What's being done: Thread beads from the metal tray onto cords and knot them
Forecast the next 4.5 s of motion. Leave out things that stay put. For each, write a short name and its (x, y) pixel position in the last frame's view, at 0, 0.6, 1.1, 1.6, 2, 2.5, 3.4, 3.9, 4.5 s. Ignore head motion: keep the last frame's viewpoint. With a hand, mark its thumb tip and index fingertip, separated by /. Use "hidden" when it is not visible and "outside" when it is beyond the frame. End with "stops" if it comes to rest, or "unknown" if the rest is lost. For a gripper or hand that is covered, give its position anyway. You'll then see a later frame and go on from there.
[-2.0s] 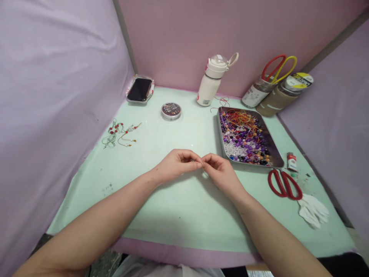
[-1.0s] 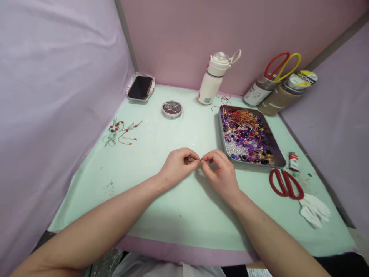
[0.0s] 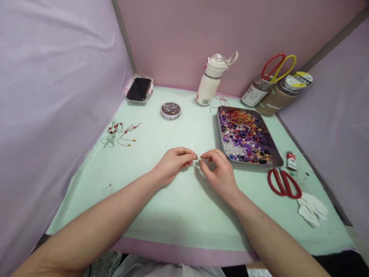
green cord with red and white beads: (196, 161) (192, 160) (192, 158) (191, 155) (193, 155) (195, 158) stops
left hand: (197, 157)/(197, 158) (197, 154)/(195, 155) (194, 151)/(194, 151) (192, 149)/(192, 149) (194, 150)/(192, 149) (194, 155)/(196, 156) (194, 157)/(198, 158) unknown
right hand: (204, 161)/(203, 161) (193, 166)/(193, 168) (193, 167)/(192, 170) (192, 170)/(185, 169) (196, 165)/(193, 166) (196, 160)/(198, 163) (197, 159)/(200, 161) (197, 160)/(199, 162) (198, 160)/(201, 163)

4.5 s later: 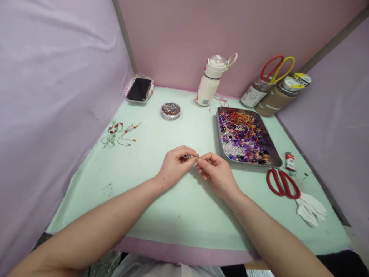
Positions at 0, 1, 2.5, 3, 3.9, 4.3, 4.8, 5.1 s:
green cord with red and white beads: (193, 158) (203, 162) (200, 157) (200, 158) (196, 156) stops
left hand: (195, 158)/(198, 160) (202, 167)/(203, 168) (198, 158)/(199, 158) (201, 158)/(202, 156) (197, 154)/(197, 153) (194, 156)/(196, 155) (197, 160)/(199, 160) (194, 158)/(198, 158)
right hand: (197, 160)/(200, 163) (211, 152)/(213, 153) (202, 157)/(204, 155) (204, 158)/(203, 160) (202, 161)/(201, 165) (202, 163)/(201, 163) (202, 161)/(203, 162) (203, 160)/(205, 164)

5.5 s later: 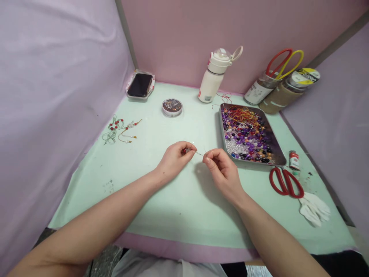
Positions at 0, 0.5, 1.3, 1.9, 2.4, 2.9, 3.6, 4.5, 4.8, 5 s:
green cord with red and white beads: (197, 152) (202, 152) (199, 155) (195, 151) (191, 152) (194, 149) (198, 161) (203, 163) stops
left hand: (193, 152)/(196, 152) (196, 154)/(199, 152) (195, 154)/(196, 156) (193, 151)/(192, 154) (191, 146)/(193, 150) (194, 150)/(192, 153) (197, 161)/(200, 165) (199, 160)/(203, 162) stops
right hand: (208, 159)/(208, 161) (212, 152)/(214, 156) (213, 153)/(215, 158) (207, 153)/(210, 151) (205, 156)/(206, 159) (204, 158)/(205, 162) (203, 158)/(203, 163) (202, 160)/(206, 167) stops

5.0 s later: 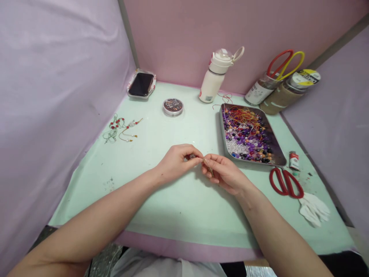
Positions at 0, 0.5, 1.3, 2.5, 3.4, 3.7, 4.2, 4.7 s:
green cord with red and white beads: (204, 162) (203, 159) (195, 158) (198, 155) (198, 159) (206, 161) (205, 160) (203, 158)
left hand: (200, 159)/(203, 162) (202, 160)/(204, 162) (200, 153)/(199, 155) (198, 153)/(199, 153) (201, 162)/(204, 163) (205, 165)/(206, 165) (205, 164)/(207, 165) (201, 157)/(203, 157)
right hand: (203, 159)/(205, 166) (208, 155)/(206, 159) (203, 163)/(196, 161) (202, 162)/(199, 166) (205, 158)/(203, 157) (212, 153)/(212, 154) (204, 155)/(206, 160) (209, 154)/(207, 152)

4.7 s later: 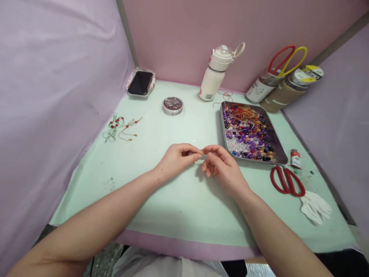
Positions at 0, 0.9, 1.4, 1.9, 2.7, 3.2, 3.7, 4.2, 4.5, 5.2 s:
green cord with red and white beads: (202, 156) (202, 154) (199, 152) (202, 157) (201, 154) (198, 152) (195, 154) (193, 154) (194, 147) (188, 144)
left hand: (201, 156)/(203, 156) (201, 155)/(203, 153) (199, 149)/(201, 148) (201, 156)/(202, 155) (198, 154)/(201, 154) (194, 151)/(197, 151) (193, 149)/(197, 153) (191, 145)/(197, 152) (190, 146)/(193, 142) (183, 130)/(187, 134)
right hand: (208, 152)/(207, 151) (205, 156)/(205, 158) (204, 159)/(204, 163) (207, 156)/(207, 152) (207, 156)/(208, 159) (206, 161)/(207, 165) (212, 150)/(214, 154) (211, 150)/(214, 155) (209, 150)/(212, 156) (206, 158)/(207, 163)

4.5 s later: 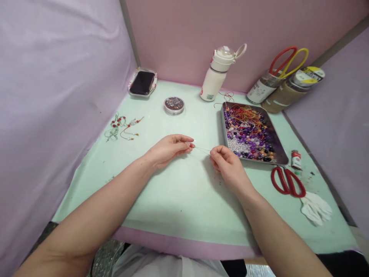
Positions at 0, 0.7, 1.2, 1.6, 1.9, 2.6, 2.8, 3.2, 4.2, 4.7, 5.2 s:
green cord with red and white beads: (195, 147) (189, 144) (191, 146) (189, 144) (188, 145) (186, 146) (187, 150) (186, 150) (186, 147) (187, 145) (189, 146)
left hand: (191, 145)/(194, 142) (184, 129)/(189, 134) (182, 130)/(189, 135) (183, 127)/(187, 132) (183, 129)/(186, 132) (177, 132)/(182, 134) (175, 137)/(178, 136) (173, 137)/(176, 137) (200, 162)/(204, 155) (201, 157)/(203, 162) (199, 156)/(202, 160)
right hand: (211, 150)/(213, 156) (208, 157)/(209, 162) (207, 160)/(206, 164) (206, 160)/(206, 166) (206, 162)/(205, 168) (208, 163)/(207, 168) (211, 162)/(210, 166) (213, 164)/(209, 166) (209, 160)/(206, 163) (209, 157)/(203, 151) unknown

